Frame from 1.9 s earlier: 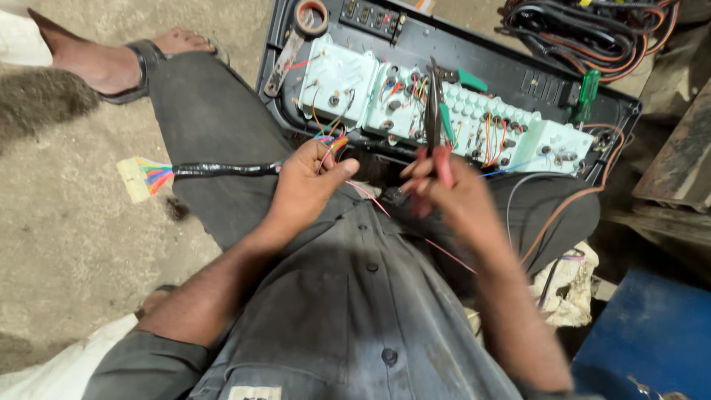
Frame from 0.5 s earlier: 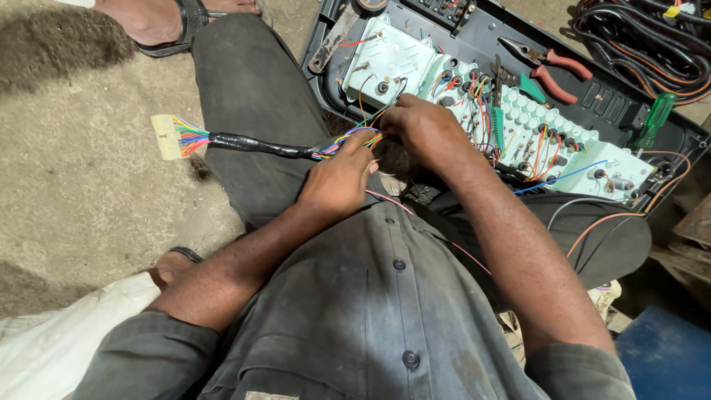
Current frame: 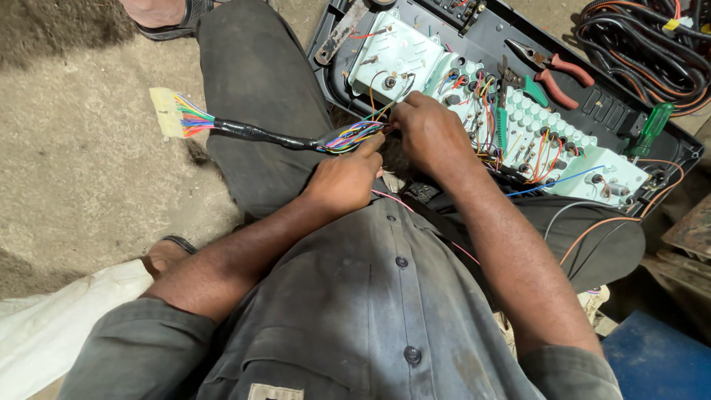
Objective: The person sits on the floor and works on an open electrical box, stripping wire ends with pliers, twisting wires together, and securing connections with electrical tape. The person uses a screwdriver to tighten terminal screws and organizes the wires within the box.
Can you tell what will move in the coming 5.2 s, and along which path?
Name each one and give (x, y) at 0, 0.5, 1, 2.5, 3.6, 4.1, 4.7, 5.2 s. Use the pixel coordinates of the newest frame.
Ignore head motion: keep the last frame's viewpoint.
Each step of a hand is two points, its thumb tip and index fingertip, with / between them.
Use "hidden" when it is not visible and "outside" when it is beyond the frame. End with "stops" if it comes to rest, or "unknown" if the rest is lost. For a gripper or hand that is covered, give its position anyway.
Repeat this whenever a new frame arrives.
multicolored wire harness with cream connector: (300, 143) (299, 139) (296, 131) (297, 130) (298, 127) (297, 127) (304, 116) (296, 112)
long pink wire: (404, 204) (386, 194) (386, 182) (411, 202) (407, 200) (384, 181) (388, 177) (392, 174)
left hand: (373, 175)/(371, 171) (373, 164)/(373, 162) (389, 132)/(388, 128) (386, 137)/(382, 135) (383, 138)/(380, 137) (386, 137)/(380, 136) (383, 126)/(379, 126) (381, 125)/(377, 125)
right hand: (403, 123)/(399, 121) (395, 132)/(397, 129) (395, 130)/(392, 129) (396, 133)/(400, 128) (401, 148)/(397, 133) (401, 143)/(400, 130) (398, 130)/(402, 132) (405, 140)/(401, 128)

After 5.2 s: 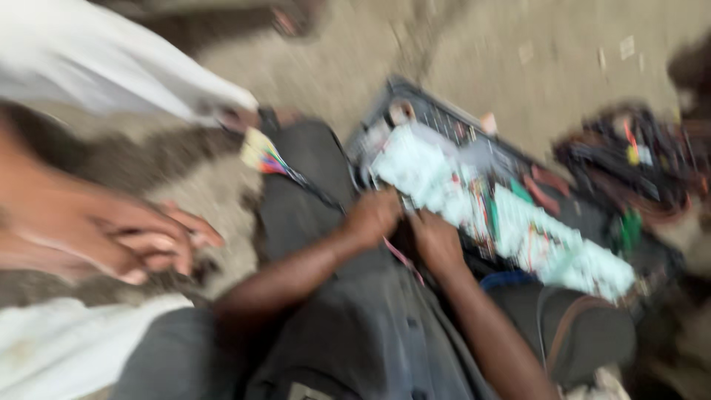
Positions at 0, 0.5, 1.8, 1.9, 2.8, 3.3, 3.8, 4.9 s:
multicolored wire harness with cream connector: (327, 198) (329, 205) (328, 205) (328, 205) (326, 208) (325, 207) (316, 198) (312, 198)
long pink wire: (402, 258) (399, 260) (401, 263) (398, 259) (403, 273) (401, 250) (403, 228) (406, 228)
left hand: (395, 215)/(392, 214) (395, 220)/(391, 219) (395, 221)/(393, 217) (396, 221)/(394, 216) (393, 239)/(395, 226) (389, 222)/(387, 211) (389, 227)/(380, 215) (394, 216)/(385, 215)
right hand: (416, 229)/(412, 219) (408, 224)/(408, 220) (406, 227)/(411, 221) (406, 224)/(410, 224) (409, 225)/(396, 227) (407, 226)/(400, 234) (405, 227)/(402, 235) (406, 225)/(407, 213)

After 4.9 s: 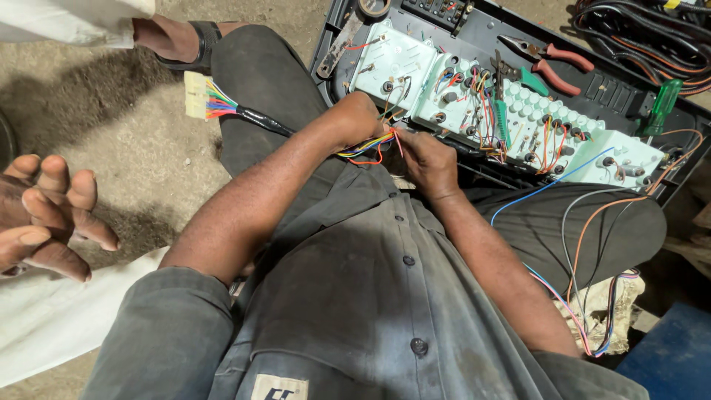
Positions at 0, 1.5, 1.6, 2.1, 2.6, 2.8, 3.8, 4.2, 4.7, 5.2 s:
roll of black electrical tape: (373, 6) (373, 6) (373, 6) (373, 6) (373, 6) (373, 6) hidden hidden (386, 135) (378, 152)
multicolored wire harness with cream connector: (287, 131) (303, 125) (306, 128) (303, 129) (303, 128) (305, 129) (265, 94) (322, 78) (340, 87) (316, 118)
long pink wire: (400, 147) (576, 318) (574, 315) (565, 303) (563, 302) (564, 304) (565, 303) (512, 249) (454, 189) (402, 136)
left hand: (385, 135)/(375, 135) (378, 127)/(375, 119) (380, 123)/(376, 116) (380, 123)/(378, 113) (379, 118)/(376, 110) (379, 119)/(376, 111) (389, 13)/outside outside (413, 150)/(407, 113) (389, 165)/(385, 138)
right hand: (399, 143)/(398, 129) (394, 128)/(397, 141) (395, 129)/(392, 141) (391, 135)/(394, 138) (392, 132)/(384, 142) (389, 128)/(384, 140) (387, 127)/(384, 142) (425, 120)/(409, 123) (425, 137)/(416, 136) (402, 143)/(392, 138)

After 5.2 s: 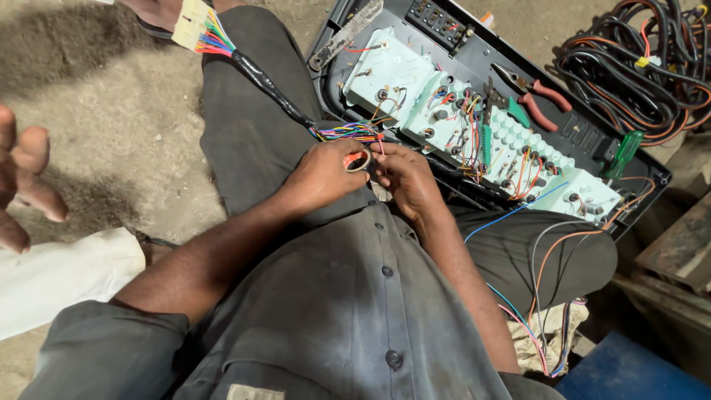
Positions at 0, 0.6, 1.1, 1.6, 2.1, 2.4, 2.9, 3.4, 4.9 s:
roll of black electrical tape: (357, 161) (361, 156) (369, 151) (370, 148) (368, 146) (365, 147) (368, 144) (360, 146) hidden
multicolored wire harness with cream connector: (298, 116) (293, 116) (297, 116) (295, 114) (293, 104) (292, 101) (292, 100) (293, 99) (302, 102)
left hand: (365, 175)/(365, 147) (373, 170)/(362, 165) (373, 158)/(354, 164) (377, 150)/(364, 155) (369, 146)/(363, 152) (369, 155)/(365, 149) (368, 152)/(365, 146) (361, 155)/(359, 141) (391, 142)/(390, 136)
right hand: (382, 155)/(372, 148) (378, 156)/(374, 159) (388, 150)/(379, 147) (381, 145)/(375, 152) (390, 137)/(383, 143) (392, 136)/(388, 142) (395, 137)/(392, 143) (381, 148)/(374, 153) (375, 157)/(380, 162)

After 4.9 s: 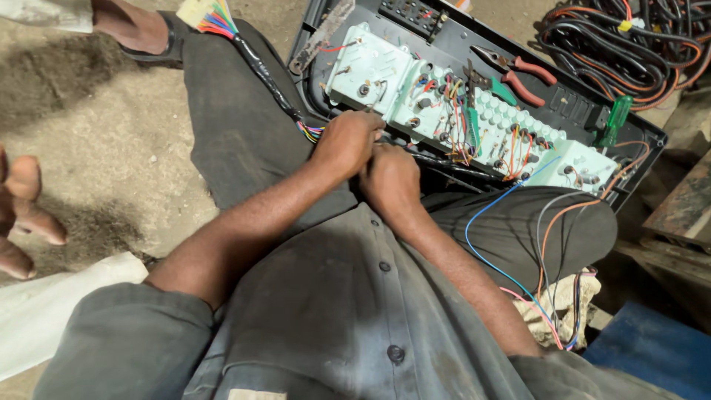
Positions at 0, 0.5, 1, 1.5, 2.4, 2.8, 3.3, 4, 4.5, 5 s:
roll of black electrical tape: hidden (359, 148) (361, 146) (362, 144) (387, 131) (365, 154) (378, 143) (364, 155) (356, 162) (356, 168)
long pink wire: hidden (411, 211) (548, 322) (542, 313) (543, 312) (403, 215) (553, 326) (535, 319) (410, 225) (537, 322)
left hand: (379, 136)/(377, 129) (363, 154)/(358, 160) (369, 152)/(358, 162) (368, 149)/(361, 160) (359, 143)/(362, 134) (367, 156)/(371, 164) (367, 152)/(374, 142) (357, 148)/(367, 157) (367, 164)/(361, 167) (366, 182)/(360, 166)
right hand: (365, 152)/(371, 157) (379, 148)/(376, 154) (373, 142)/(377, 149) (376, 146)/(378, 141) (369, 150)/(376, 145) (373, 141)/(374, 150) (374, 157)/(379, 153) (371, 151)/(372, 159) (363, 150)/(368, 158) (365, 148)/(370, 159)

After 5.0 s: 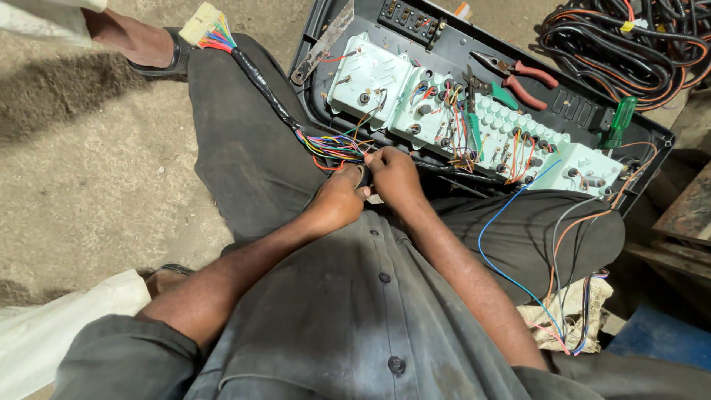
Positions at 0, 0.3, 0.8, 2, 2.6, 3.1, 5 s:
roll of black electrical tape: (360, 176) (363, 180) (392, 162) (370, 165) (398, 159) (378, 157) (397, 35)
multicolored wire harness with cream connector: (284, 117) (284, 117) (289, 118) (290, 109) (294, 102) (294, 102) (290, 97)
long pink wire: (547, 330) (543, 330) (384, 195) (540, 333) (391, 195) (379, 172) (417, 234)
left hand: (369, 189)/(364, 173) (377, 194)/(367, 179) (364, 160)/(369, 152) (366, 155)/(370, 150) (364, 152)/(371, 148) (366, 153)/(371, 149) (329, 24)/(325, 16)
right hand: (368, 155)/(373, 166) (375, 164)/(371, 164) (389, 168)/(380, 169) (372, 172)/(381, 155) (392, 162)/(386, 163) (382, 166)/(388, 151) (377, 169)/(377, 175)

